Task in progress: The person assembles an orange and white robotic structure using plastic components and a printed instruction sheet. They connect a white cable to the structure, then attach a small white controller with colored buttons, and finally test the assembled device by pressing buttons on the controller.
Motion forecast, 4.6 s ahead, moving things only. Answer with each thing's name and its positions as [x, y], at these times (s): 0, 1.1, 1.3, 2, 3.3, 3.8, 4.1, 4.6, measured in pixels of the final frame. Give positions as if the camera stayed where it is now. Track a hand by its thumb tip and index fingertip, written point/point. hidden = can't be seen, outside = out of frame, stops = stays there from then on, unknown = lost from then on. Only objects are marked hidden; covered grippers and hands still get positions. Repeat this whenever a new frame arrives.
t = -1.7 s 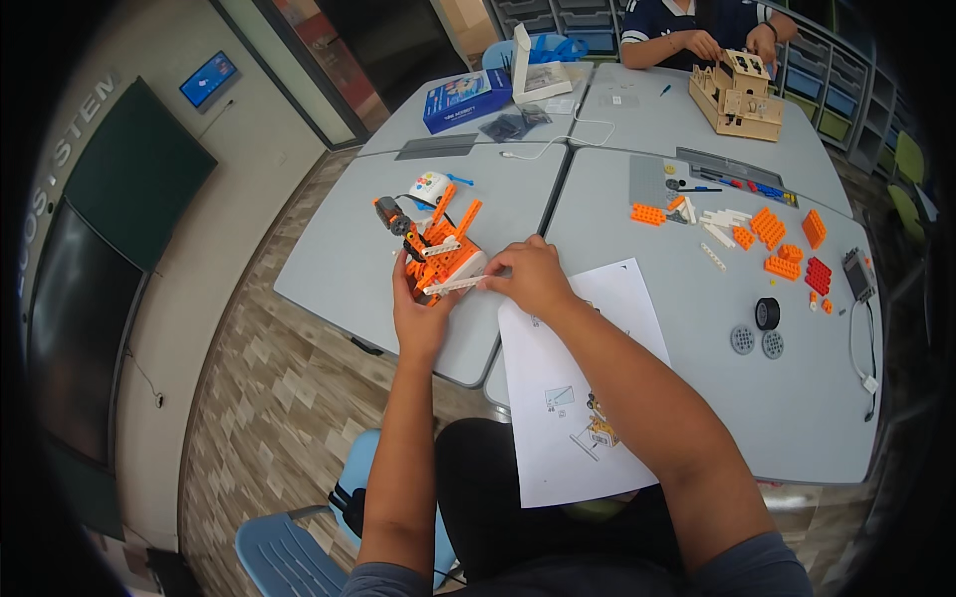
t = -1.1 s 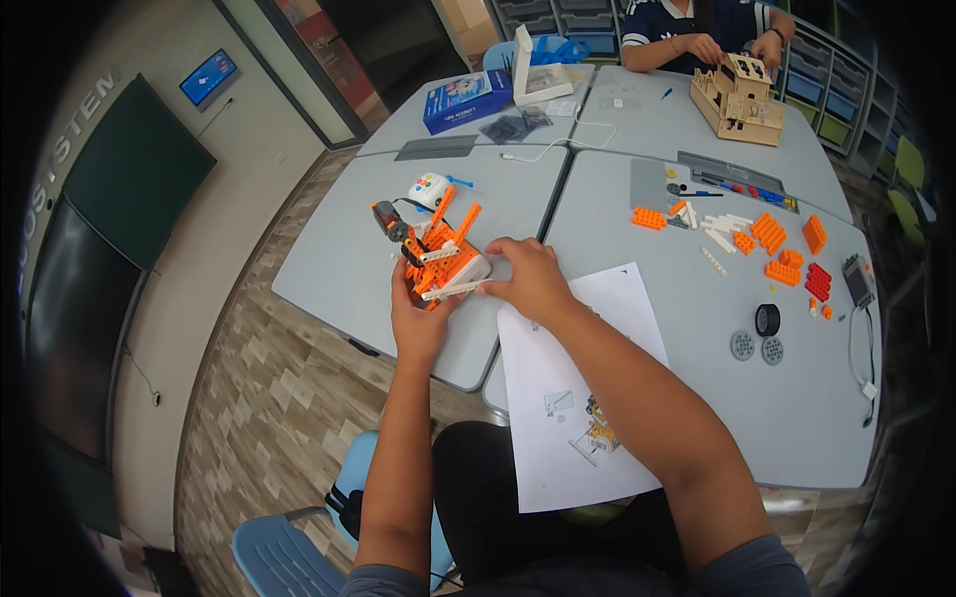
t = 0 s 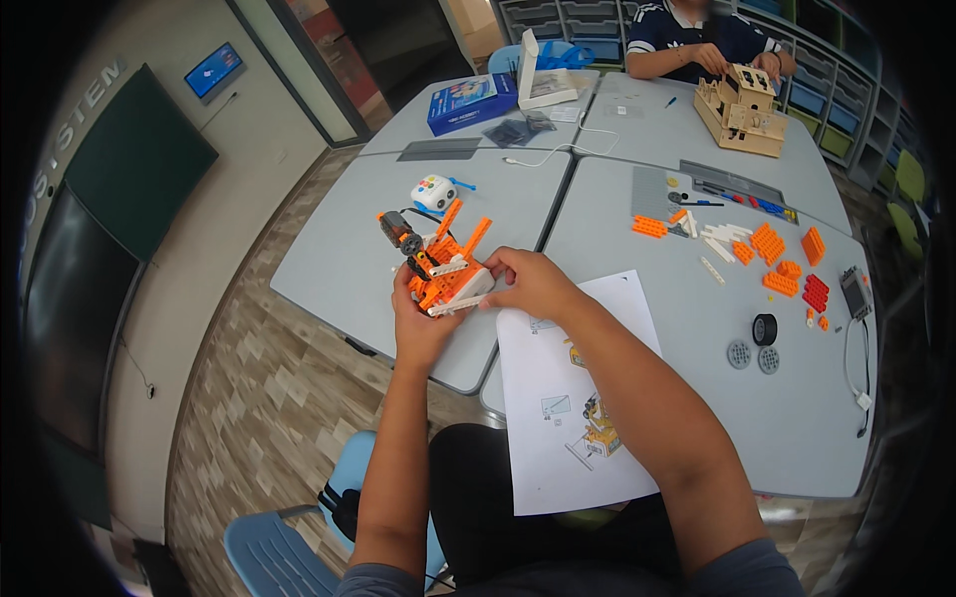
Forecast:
orange and white robot structure: [442, 270] [439, 269] [438, 270] [418, 268] [422, 273] [422, 277] [408, 280] [405, 271]
left hand: [467, 306]/[413, 262] [473, 309]/[408, 253] [472, 309]/[402, 253] [432, 310]/[405, 274] [430, 320]/[414, 282] [432, 321]/[414, 273] [407, 327]/[369, 312] [419, 304]/[402, 286]
right hand: [485, 309]/[486, 272] [490, 306]/[495, 269] [490, 309]/[494, 267] [466, 285]/[464, 245] [474, 291]/[471, 274] [470, 297]/[471, 283] [454, 323]/[455, 281] [454, 320]/[463, 288]

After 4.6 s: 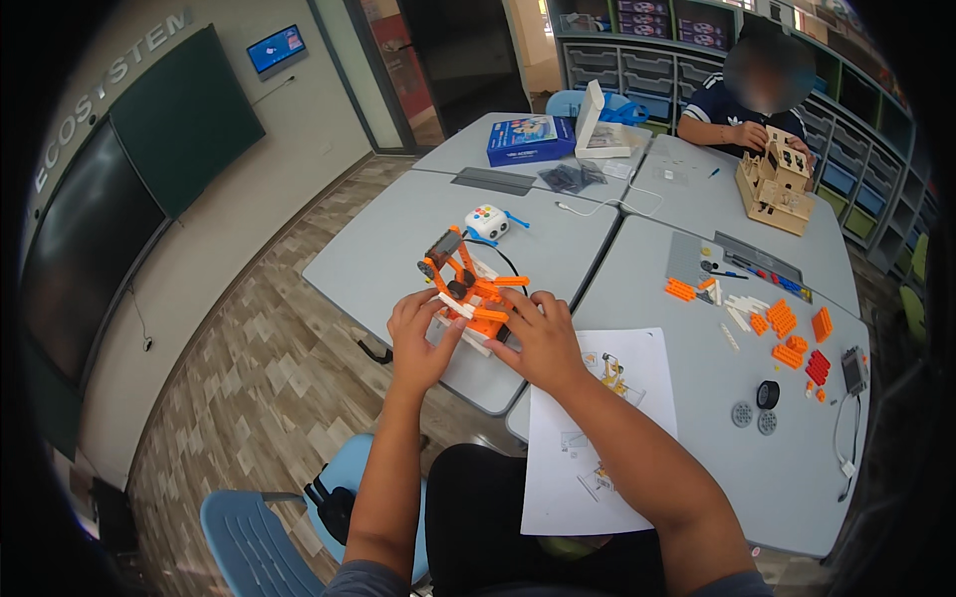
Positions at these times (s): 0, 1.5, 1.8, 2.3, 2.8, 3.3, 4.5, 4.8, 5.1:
orange and white robot structure: [469, 293] [469, 303] [454, 328] [454, 328] [454, 328] [490, 293] [512, 283] [517, 280] [515, 276]
left hand: [459, 324]/[445, 304] [460, 355]/[449, 339] [457, 377]/[454, 366] unknown
right hand: [490, 346]/[504, 317] [541, 313]/[535, 306] [611, 291]/[604, 285] [649, 381]/[645, 373] [651, 375]/[647, 367] [659, 372]/[655, 364] [660, 378]/[659, 370] [766, 375]/[780, 359] [789, 378]/[789, 372]

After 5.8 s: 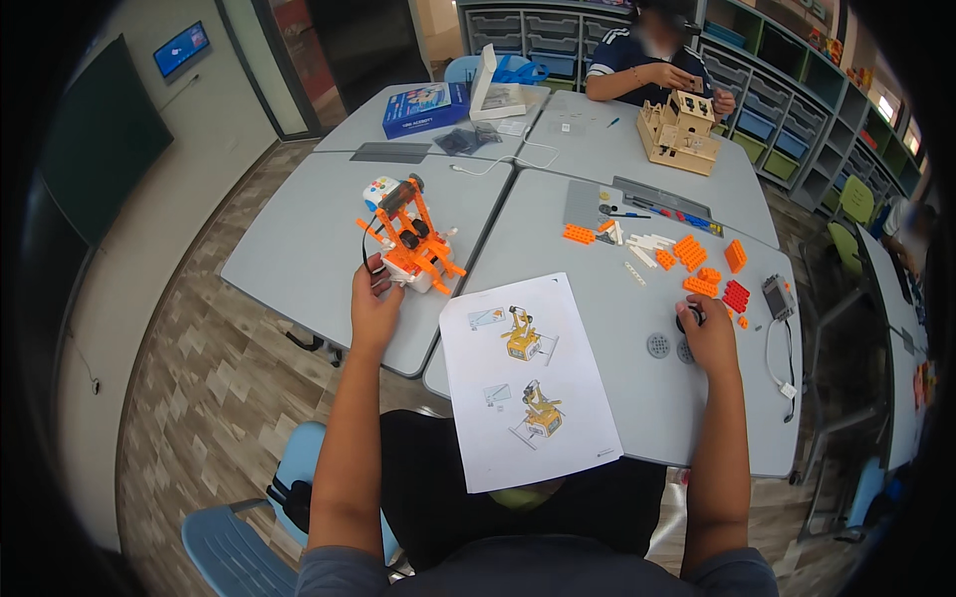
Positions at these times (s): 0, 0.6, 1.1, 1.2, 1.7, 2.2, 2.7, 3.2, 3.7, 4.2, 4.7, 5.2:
left hand: [400, 286]/[380, 257] [398, 284]/[381, 254] [398, 282]/[379, 253] [392, 282]/[369, 253] [357, 466]/[368, 471] [364, 478]/[378, 479] [361, 474]/[381, 475] [359, 452]/[362, 461] [408, 413]/[389, 412] [414, 406]/[398, 413] [330, 337]/[319, 332] [431, 288]/[373, 253]
right hand: [680, 307]/[692, 302] [682, 310]/[688, 290] [683, 310]/[685, 288] [681, 310]/[683, 286] [664, 315]/[677, 282] [662, 314]/[677, 283] [660, 314]/[674, 283] [658, 314]/[674, 283] [657, 313]/[673, 286] [658, 313]/[671, 287] [655, 310]/[667, 286] [652, 310]/[662, 288]

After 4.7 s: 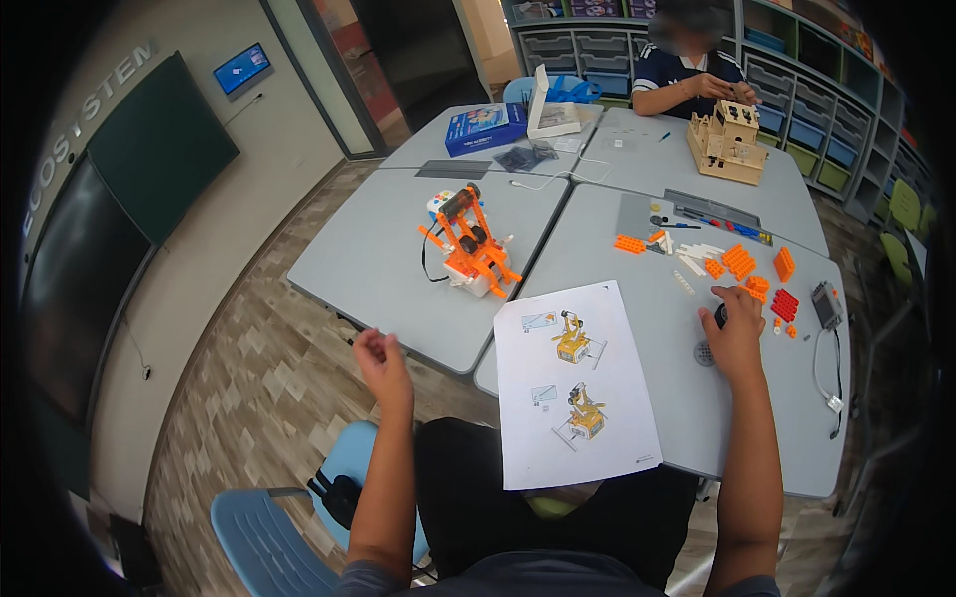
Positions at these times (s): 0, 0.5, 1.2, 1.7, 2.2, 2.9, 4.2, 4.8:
left hand: [387, 336]/[378, 331] [487, 294]/[433, 261] [500, 308]/[469, 296] [512, 315]/[498, 279] [497, 305]/[475, 269] stops

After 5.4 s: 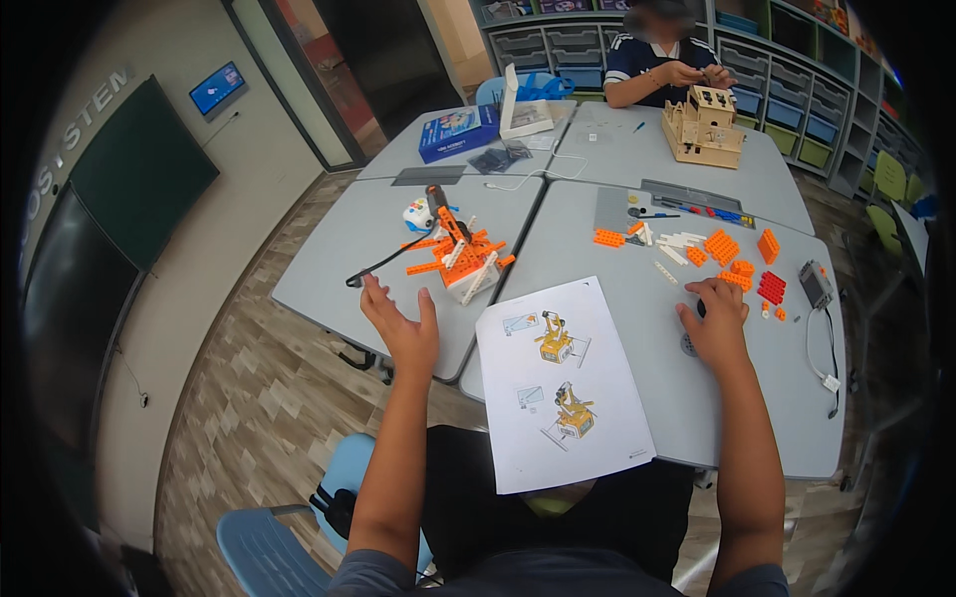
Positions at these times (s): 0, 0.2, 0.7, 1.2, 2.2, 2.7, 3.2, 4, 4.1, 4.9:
orange and white robot structure: [465, 257] [465, 257] [468, 253] [471, 251] [447, 253] stops
printed instruction booklet: [563, 382] [563, 382] [563, 382] [563, 382] [563, 382] [563, 382] [563, 382] [561, 368] [563, 368] [583, 389]
left hand: [421, 292]/[366, 271] [417, 253]/[377, 221] [452, 227]/[435, 190] [458, 211]/[436, 187] [426, 230]/[424, 229] [429, 230]/[430, 233] [427, 229]/[431, 227] [560, 481]/[575, 453] [563, 476]/[577, 451] [468, 386]/[459, 389]

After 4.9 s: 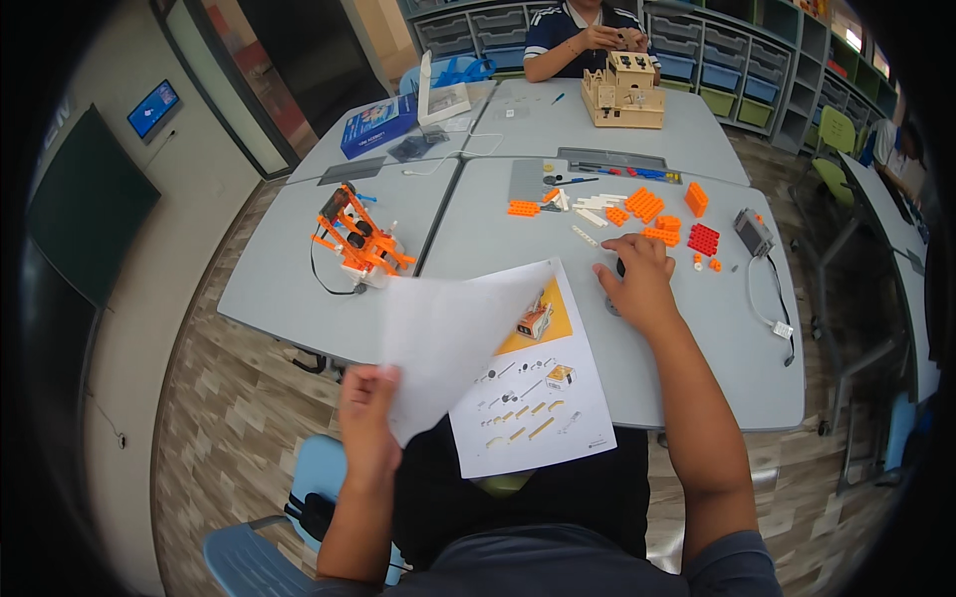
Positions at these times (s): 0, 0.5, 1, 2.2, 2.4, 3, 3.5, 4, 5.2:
printed instruction booklet: [511, 363] [495, 355] [492, 355] [521, 364] [521, 351] [521, 340] stops
left hand: [390, 372]/[383, 376] [281, 373]/[280, 367] [286, 370]/[286, 364] [508, 483]/[504, 449] [502, 464]/[499, 437] [363, 398]/[353, 389] [393, 412]/[383, 418] [394, 383]/[411, 397] [401, 405]/[397, 413]
right hand: [600, 273]/[607, 250] [585, 285]/[589, 260] [585, 285]/[589, 261] [581, 286]/[584, 265] [584, 286]/[586, 265] [590, 282]/[592, 259] [586, 280]/[590, 262] [586, 268]/[588, 258] [646, 586]/[612, 581]

